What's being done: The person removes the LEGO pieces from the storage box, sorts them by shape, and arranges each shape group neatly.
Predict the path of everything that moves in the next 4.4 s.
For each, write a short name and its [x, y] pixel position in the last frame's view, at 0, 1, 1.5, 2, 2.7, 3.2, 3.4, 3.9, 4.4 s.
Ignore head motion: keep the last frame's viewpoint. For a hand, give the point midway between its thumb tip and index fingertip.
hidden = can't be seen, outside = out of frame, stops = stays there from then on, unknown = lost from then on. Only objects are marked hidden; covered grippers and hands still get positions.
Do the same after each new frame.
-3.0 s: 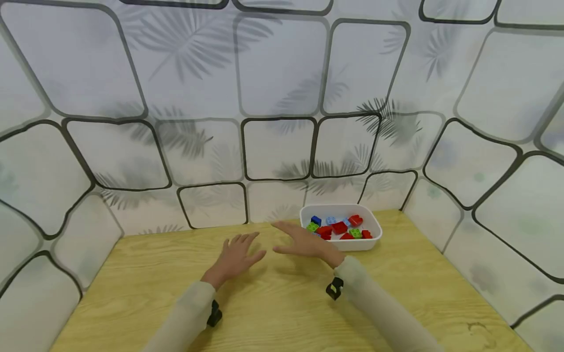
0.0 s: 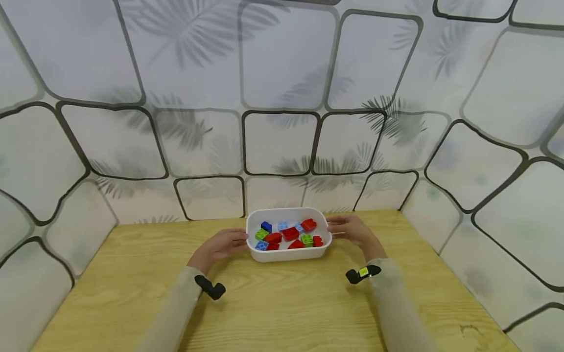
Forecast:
white plastic storage box: [289, 235] [270, 237] stops
lime green square brick: [261, 235] [244, 237] [244, 236] [244, 236] [244, 236] [245, 237] [245, 236] [247, 236] [249, 234]
light blue square brick: [283, 226] [267, 227] stops
lime green square brick: [307, 240] [289, 241] stops
light blue square brick: [299, 228] [282, 229] stops
left hand: [250, 234] [230, 238] [229, 237] [231, 227] [244, 236] [244, 239] [245, 238] stops
right hand: [327, 224] [310, 226] stops

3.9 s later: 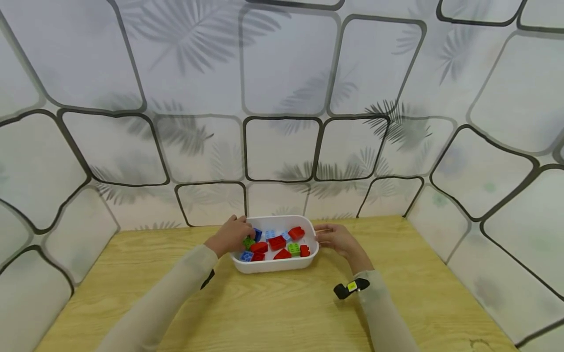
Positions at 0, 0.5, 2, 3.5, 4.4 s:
lime green square brick: [248, 242] [251, 240] [213, 240] stops
left hand: [248, 245] [250, 245] [215, 242] [212, 242] [257, 221]

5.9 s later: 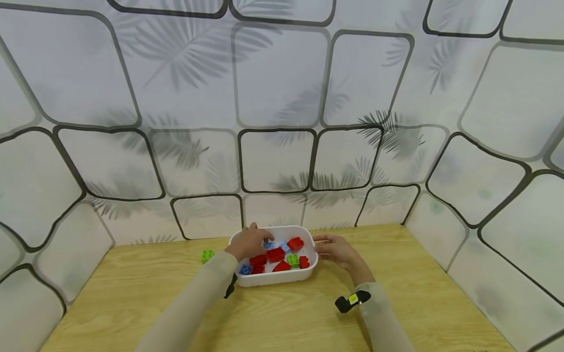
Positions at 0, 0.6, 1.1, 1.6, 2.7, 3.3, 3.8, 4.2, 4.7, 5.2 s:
light blue square brick: [269, 245] [268, 245] [266, 242] [254, 235] [188, 247] [191, 256] [195, 257] stops
left hand: [271, 247] [271, 248] [268, 244] [254, 236] [191, 249] [194, 256] [196, 257] [198, 257] [199, 252] [219, 243]

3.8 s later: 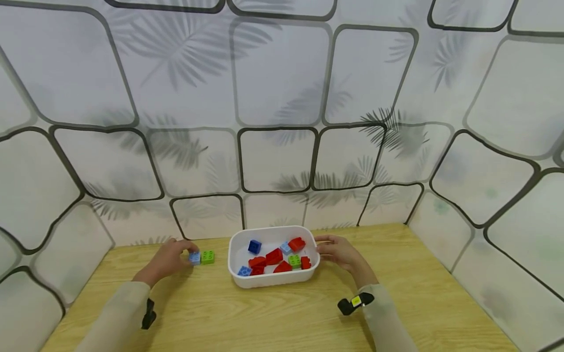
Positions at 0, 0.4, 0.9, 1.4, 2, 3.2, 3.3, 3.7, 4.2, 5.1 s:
lime green square brick: [294, 261] [294, 261] [294, 261] [294, 261] [294, 261] [295, 259] [295, 259] [292, 259] [290, 260] [279, 244]
left hand: [197, 258] [198, 258] [199, 252] [219, 244] [266, 242] [300, 259] [300, 260] [295, 260] [293, 260] [281, 245]

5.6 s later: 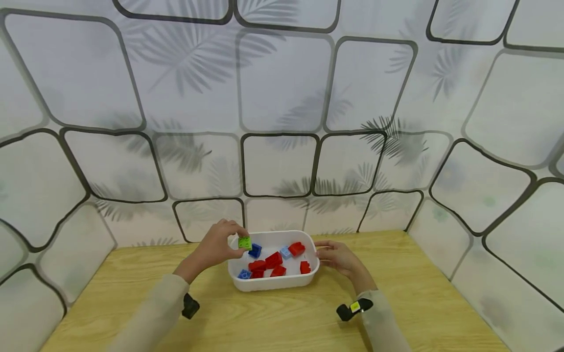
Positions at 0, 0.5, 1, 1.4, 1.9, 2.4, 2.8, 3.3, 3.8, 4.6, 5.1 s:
lime green square brick: [244, 242] [204, 242] [182, 251] [181, 257] [186, 260] stops
left hand: [247, 244] [207, 244] [187, 252] [186, 259] [190, 261] [192, 261] [192, 261] [192, 261] [192, 263] [218, 243] [264, 244]

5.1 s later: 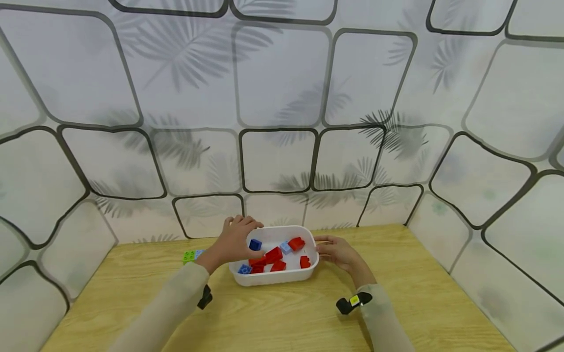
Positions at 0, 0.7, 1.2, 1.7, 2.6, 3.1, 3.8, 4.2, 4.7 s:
light blue square brick: [285, 247] [285, 247] [285, 248] [286, 248] [286, 247] [281, 242] [247, 230] [219, 235] [190, 235]
left hand: [264, 240] [289, 246] [290, 249] [287, 250] [286, 249] [282, 244] [248, 233] [221, 236] [192, 237]

